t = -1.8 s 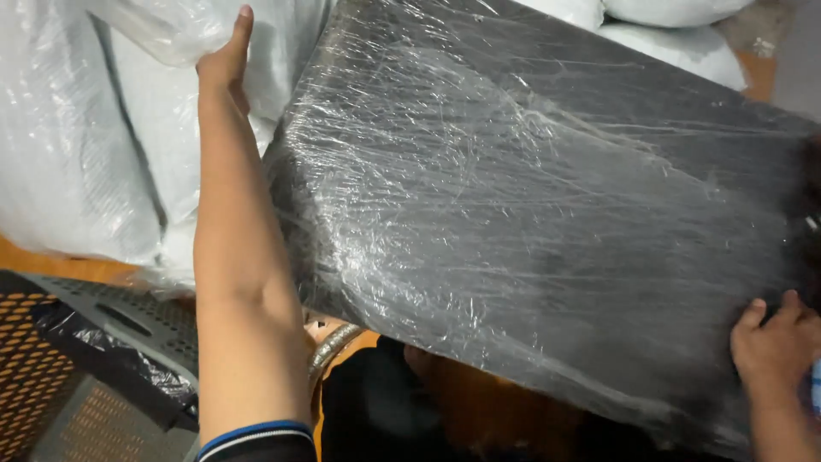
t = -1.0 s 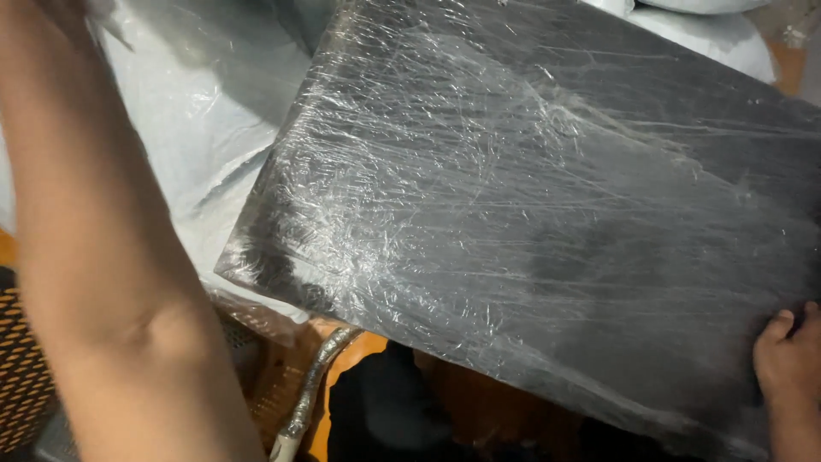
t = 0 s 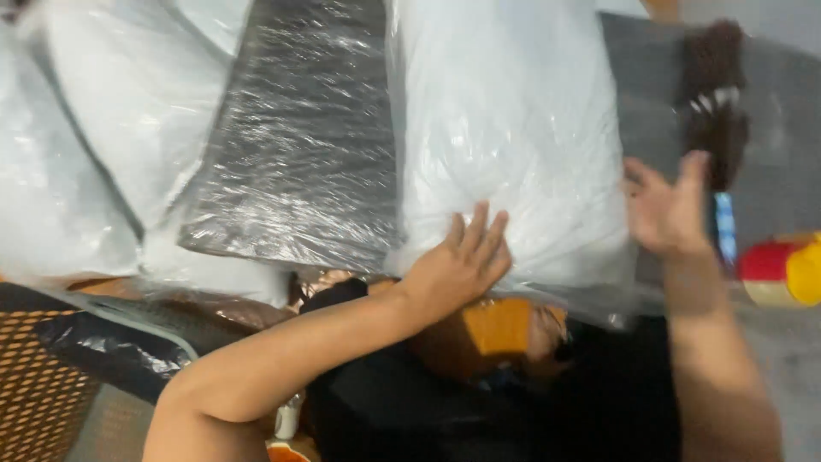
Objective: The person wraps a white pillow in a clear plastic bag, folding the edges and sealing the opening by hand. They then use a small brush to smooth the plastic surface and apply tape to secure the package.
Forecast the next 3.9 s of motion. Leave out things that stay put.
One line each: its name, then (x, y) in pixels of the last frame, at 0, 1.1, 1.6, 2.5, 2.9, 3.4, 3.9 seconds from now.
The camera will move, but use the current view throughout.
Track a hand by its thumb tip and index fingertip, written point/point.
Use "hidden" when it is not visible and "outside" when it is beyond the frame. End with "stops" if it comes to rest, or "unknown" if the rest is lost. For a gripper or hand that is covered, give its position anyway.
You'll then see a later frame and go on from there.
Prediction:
white pillow in clear plastic bag: (511, 135) (530, 161) (535, 162) (530, 158) (531, 162) (531, 164) (529, 156)
left hand: (469, 255)/(498, 232) (489, 340)/(471, 300) (462, 179)/(416, 151) (483, 175)/(485, 146) (478, 174)/(485, 139) (458, 153)/(444, 109) (441, 147)/(427, 114)
right hand: (710, 165)/(644, 166) (587, 207)/(613, 169) (476, 265)/(465, 238) (473, 282)/(460, 251) (479, 287)/(465, 256) (490, 272)/(485, 254) (460, 213)/(485, 197)

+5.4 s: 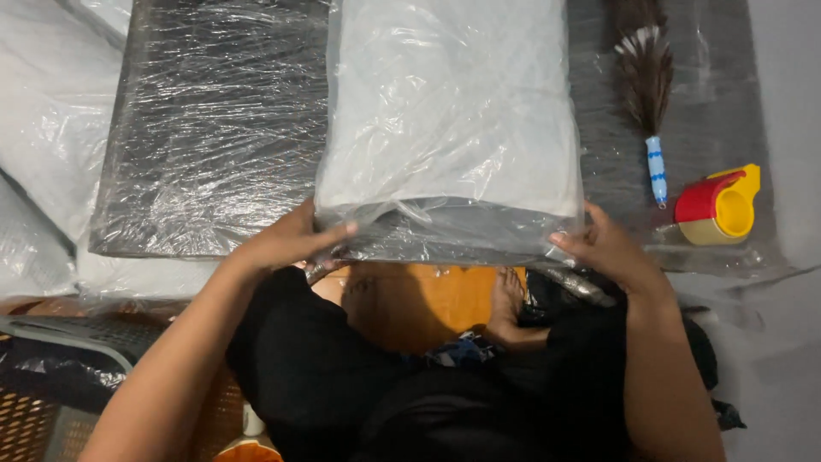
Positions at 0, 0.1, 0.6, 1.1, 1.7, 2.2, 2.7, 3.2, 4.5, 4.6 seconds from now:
white pillow in clear plastic bag: (449, 109) (449, 107) (439, 118) (447, 111) (465, 91) (423, 90) (400, 106) (413, 97) (405, 107) (410, 106)
left hand: (356, 219)/(333, 208) (345, 238)/(335, 227) (329, 265)/(316, 262) (317, 155)/(328, 176) (399, 134)/(385, 129) (550, 136)/(576, 107) (491, 221)/(481, 166) (369, 125)/(293, 104) (353, 154)/(310, 74) (410, 213)/(377, 104)
right hand: (559, 239)/(585, 207) (563, 238)/(579, 207) (577, 243)/(576, 235) (521, 207)/(578, 152) (487, 190)/(559, 128) (526, 168)/(516, 159) (526, 174)/(526, 169) (497, 197)/(508, 182) (409, 302)/(403, 293) (481, 229)/(477, 214)

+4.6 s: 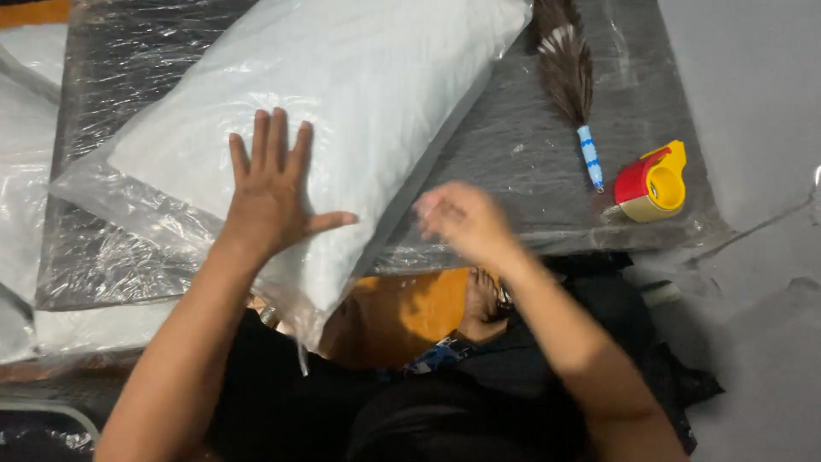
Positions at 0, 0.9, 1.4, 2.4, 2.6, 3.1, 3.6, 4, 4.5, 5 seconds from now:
white pillow in clear plastic bag: (333, 115) (339, 117) (341, 104) (338, 116) (330, 119) (339, 115) (337, 115) (359, 104) (327, 117) (325, 119)
left hand: (354, 219)/(302, 119) (300, 243)/(281, 147) (248, 220)/(251, 133) (479, 215)/(484, 151) (474, 219)/(477, 154) (465, 221)/(471, 156) (442, 221)/(452, 158) (457, 174)/(464, 145) (487, 124)/(484, 93) (490, 129)/(484, 127)
right hand: (432, 223)/(426, 209) (556, 80)/(552, 79) (544, 139)/(542, 143) (515, 220)/(512, 213) (484, 212)/(495, 184) (511, 171)/(508, 169) (500, 136)/(503, 129) (499, 157)/(502, 142) (493, 160)/(498, 151) (495, 160)/(498, 152)

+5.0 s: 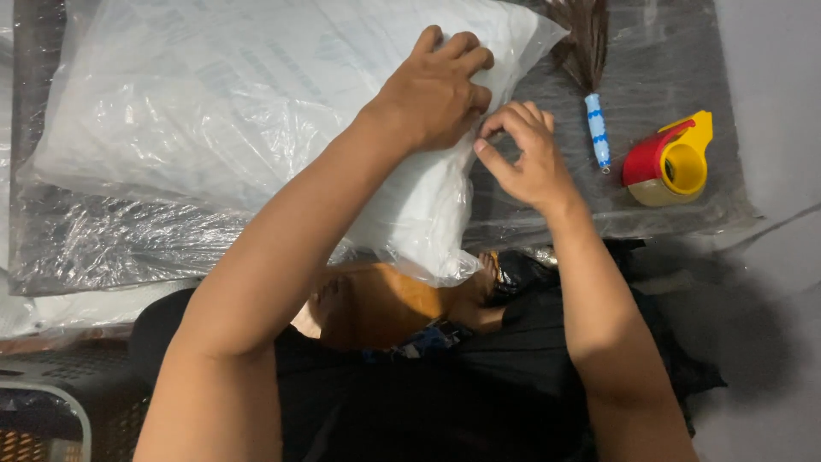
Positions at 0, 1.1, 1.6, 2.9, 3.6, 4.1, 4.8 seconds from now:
left hand: (475, 111)/(469, 107) (477, 107)/(475, 107) (477, 102)/(474, 105) (492, 151)/(502, 134) (486, 129)/(490, 128) (490, 124)/(505, 106) (499, 114)/(501, 111)
right hand: (479, 149)/(483, 140) (476, 150)/(487, 123) (486, 161)/(487, 156) (531, 145)/(502, 156) (511, 158)/(514, 136) (499, 156)/(501, 144) (512, 161)/(510, 163)

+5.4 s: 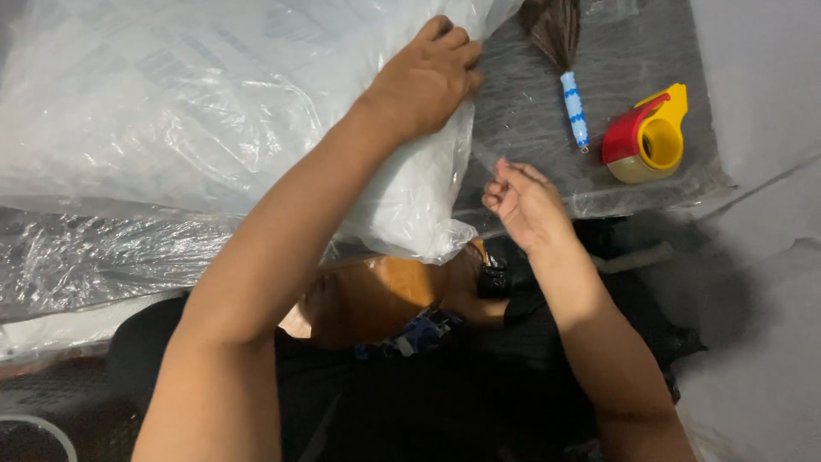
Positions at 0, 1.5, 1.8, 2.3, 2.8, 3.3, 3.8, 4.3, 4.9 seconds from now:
white pillow in clear plastic bag: (231, 100) (239, 93) (347, 80) (395, 91) (230, 130) (233, 119) (217, 118) (224, 131) (218, 133)
strip of clear tape: (485, 157) (563, 162) (682, 255) outside hidden hidden hidden hidden hidden
left hand: (461, 84)/(466, 83) (417, 49)/(425, 44) (480, 97)/(482, 93) (477, 101)/(477, 95) (445, 94)/(460, 80) (440, 301)/(452, 250) (444, 303)/(440, 269) (428, 273)/(427, 237) (423, 272)/(424, 237)
right hand: (504, 164)/(505, 168) (607, 219)/(615, 198) (725, 311)/(716, 290) outside outside/(819, 378) (558, 242)/(558, 210) (441, 219)/(445, 200) (452, 224)/(451, 201) (430, 229)/(427, 188)

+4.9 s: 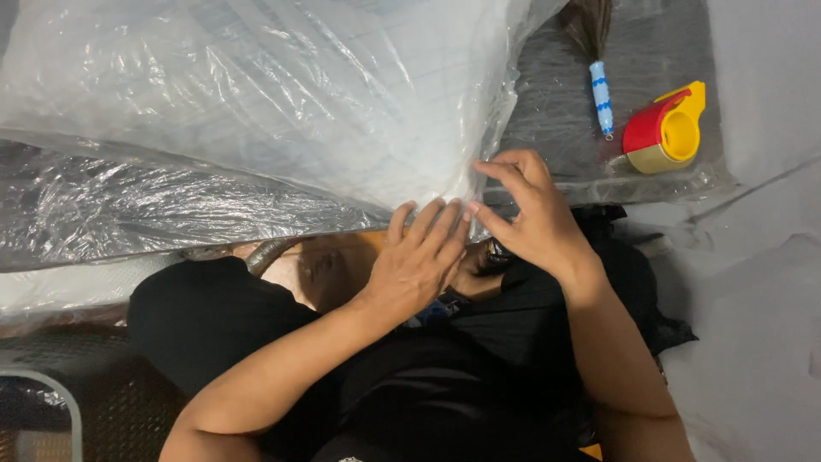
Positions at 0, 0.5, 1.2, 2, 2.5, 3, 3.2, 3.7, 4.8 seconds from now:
left hand: (466, 247)/(471, 212) (465, 249)/(472, 214) (462, 254)/(466, 220) (486, 260)/(473, 202) (450, 224)/(448, 216) (460, 243)/(459, 231) (461, 245)/(462, 235) (455, 247)/(460, 241) (458, 251)/(468, 240)
right hand: (473, 207)/(476, 165) (477, 184)/(480, 166) (463, 199)/(460, 179) (482, 180)/(480, 159) (485, 177)/(485, 164) (478, 187)/(480, 175) (476, 191)/(479, 181) (458, 222)/(474, 194) (461, 212)/(467, 205)

